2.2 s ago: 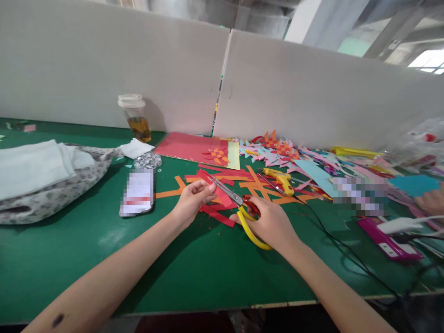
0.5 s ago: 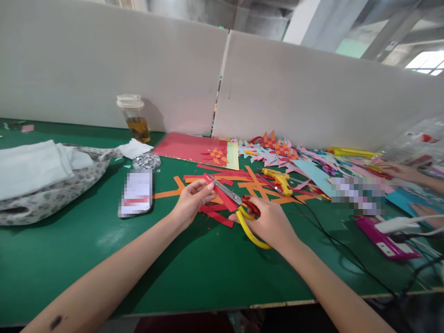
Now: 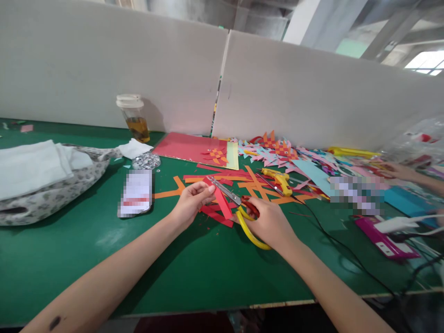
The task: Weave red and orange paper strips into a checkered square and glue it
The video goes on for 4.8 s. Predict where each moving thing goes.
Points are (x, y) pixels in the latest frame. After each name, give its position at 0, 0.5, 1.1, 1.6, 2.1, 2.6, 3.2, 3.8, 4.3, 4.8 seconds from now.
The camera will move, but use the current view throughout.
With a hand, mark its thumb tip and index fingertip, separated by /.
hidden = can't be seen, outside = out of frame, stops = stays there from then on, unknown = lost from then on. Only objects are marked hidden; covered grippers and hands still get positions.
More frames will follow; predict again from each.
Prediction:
scissors with yellow and red handles: (243, 210) (242, 210) (242, 209) (245, 205) (244, 205) (247, 202) (264, 191) (261, 197) (258, 198) (266, 190)
red paper strip: (221, 201) (222, 204) (223, 207) (225, 203) (225, 201) (224, 198) (230, 196) (230, 198) (230, 201) (235, 196)
left hand: (215, 188)/(211, 192) (217, 191)/(212, 193) (220, 194)/(215, 197) (221, 194)/(216, 194) (220, 192)/(215, 194) (213, 186)/(212, 183) (216, 197)/(217, 197) (215, 187)/(216, 183) (223, 195)/(222, 195) (217, 189)/(215, 190)
right hand: (235, 214)/(247, 214) (236, 215)/(249, 216) (234, 215)/(247, 216) (230, 216)/(240, 212) (231, 219)/(239, 209) (234, 216)/(241, 206) (245, 193)/(248, 196) (240, 208)/(249, 202) (239, 209)/(247, 204) (247, 200)/(256, 194)

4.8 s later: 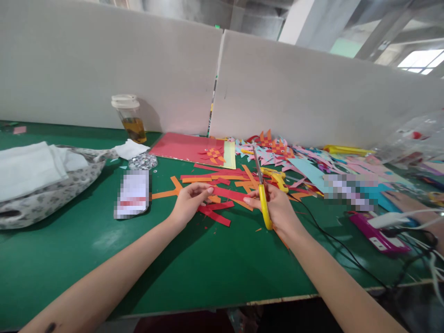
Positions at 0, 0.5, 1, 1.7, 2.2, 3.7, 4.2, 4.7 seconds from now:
scissors with yellow and red handles: (262, 189) (267, 186) (261, 190) (250, 198) (242, 203) (234, 210) stops
red paper strip: (231, 195) (229, 190) (228, 195) (224, 196) (220, 199) stops
left hand: (213, 189)/(212, 190) (209, 185)/(205, 179) (217, 189)/(214, 195) (224, 201)/(221, 197) (215, 190)/(214, 192) stops
right hand: (244, 199)/(252, 193) (247, 197)/(258, 194) (242, 202)/(254, 196) (231, 212)/(242, 202) (225, 218)/(236, 208) (227, 212)/(243, 208) stops

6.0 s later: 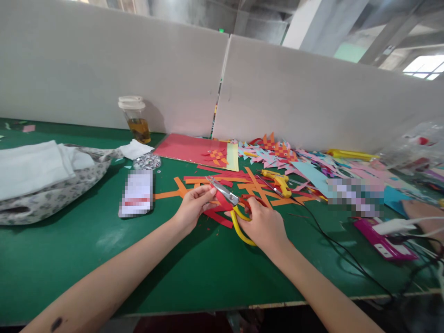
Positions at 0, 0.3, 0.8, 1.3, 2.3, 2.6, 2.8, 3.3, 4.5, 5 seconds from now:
scissors with yellow and red handles: (237, 207) (242, 203) (249, 200) (255, 198) (265, 194) (266, 193) (265, 193) (260, 193) hidden (248, 200)
red paper strip: (223, 201) (223, 207) (224, 205) (231, 199) (232, 198) (233, 198) (232, 197) (215, 189) (220, 184) (205, 188)
left hand: (216, 189)/(216, 192) (217, 191)/(216, 194) (217, 190)/(215, 192) (220, 194)/(217, 193) (224, 198)/(221, 194) (224, 195)/(221, 197) (221, 192)/(219, 196) (202, 179)/(203, 177) (219, 195)/(220, 197) (227, 209)/(234, 195)
right hand: (232, 212)/(246, 209) (233, 206)/(245, 213) (233, 210)/(240, 210) (241, 198)/(240, 205) (248, 198)/(256, 195) (249, 198)/(258, 194) (248, 199)/(257, 196) (251, 208)/(260, 201) unknown

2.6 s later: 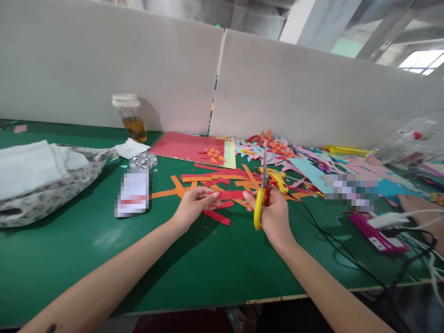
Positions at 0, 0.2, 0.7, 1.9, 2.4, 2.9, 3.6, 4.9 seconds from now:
scissors with yellow and red handles: (263, 190) (262, 190) (257, 190) hidden (241, 196) (241, 201) (268, 191) (278, 203)
red paper strip: (230, 195) (229, 194) (212, 186) (217, 182) (201, 186) (187, 169) (165, 184) (165, 184)
orange paper strip: hidden hidden (233, 198) hidden (226, 202) (215, 200) (222, 189) (240, 192)
left hand: (220, 192)/(218, 194) (217, 190)/(216, 194) (199, 177)/(200, 175) (215, 192)/(216, 194) (224, 207)/(231, 192) (200, 182)/(199, 171) (193, 178)/(183, 166) (204, 214)/(199, 210)
right hand: (245, 195)/(255, 191) (244, 196)/(254, 193) (248, 205)/(257, 198) unknown

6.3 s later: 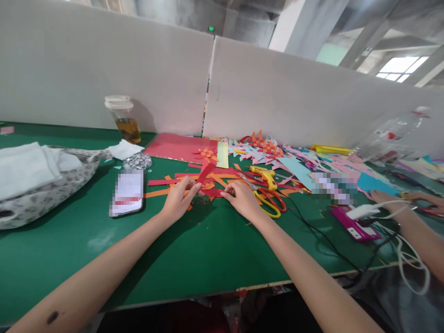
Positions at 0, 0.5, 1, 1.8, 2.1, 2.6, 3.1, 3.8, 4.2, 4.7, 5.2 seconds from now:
red paper strip: (160, 182) (160, 182) (160, 182) (160, 182) (160, 182) (160, 182) (170, 179) (182, 176) (175, 181) (203, 199) (206, 192)
red paper strip: (206, 172) (196, 164) (203, 175) (183, 216) (184, 211) (185, 224) (177, 180) (183, 175) (180, 179) (190, 192) (195, 192)
red paper strip: (214, 193) (244, 161) (231, 171) (209, 186) (210, 186) (203, 196) (218, 183) (217, 188) (220, 189) (223, 186) (212, 195)
left hand: (200, 184)/(197, 190) (192, 174)/(198, 184) (195, 178)/(203, 194) (198, 179)/(207, 204) (203, 180)/(209, 203) (210, 198)/(209, 210) (180, 172)/(184, 176) (175, 180)/(178, 183) (184, 179)/(185, 177) (196, 185)/(197, 189) (198, 186)/(202, 188)
right hand: (222, 192)/(227, 194) (238, 172)/(242, 178) (229, 180)/(229, 184) (212, 193)/(211, 201) (215, 189)/(216, 198) (210, 198)/(215, 198) (225, 187)/(232, 185) (222, 195)/(224, 195) (229, 194)/(227, 188) (228, 192)/(222, 190) (216, 201)/(213, 206)

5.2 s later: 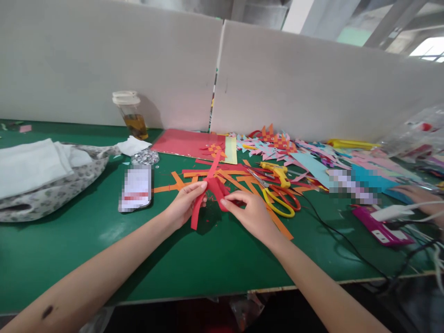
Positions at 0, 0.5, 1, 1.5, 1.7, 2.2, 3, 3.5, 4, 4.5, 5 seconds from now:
red paper strip: (216, 190) (250, 205) (250, 205) (250, 205) (250, 205) (250, 205) (250, 205) (250, 205) (250, 205) (250, 205) hidden
red paper strip: (204, 190) (212, 189) (205, 194) (201, 191) (211, 179) (216, 177) (235, 195) (198, 165) (188, 159) (181, 153) (183, 156)
red paper strip: (222, 193) (253, 178) (249, 171) (236, 190) (240, 183) (237, 187) (227, 180) (259, 170) (216, 199) (213, 199) (211, 200)
left hand: (207, 183)/(211, 185) (209, 191)/(217, 180) (211, 194)/(217, 182) (210, 189)/(217, 183) (212, 189)/(220, 188) (217, 195)/(223, 198) (225, 210)/(225, 213) (201, 179)/(199, 180) (196, 175)/(193, 176) (189, 169)/(186, 170) (191, 171)/(190, 170)
right hand: (225, 199)/(223, 204) (247, 184)/(252, 192) (247, 179)/(250, 183) (242, 182)/(241, 190) (242, 180)/(239, 182) (238, 185)/(235, 188) (233, 194)/(230, 196) (253, 182)/(253, 173) (251, 192)/(248, 189) (196, 203)/(192, 195) (212, 182)/(206, 180)

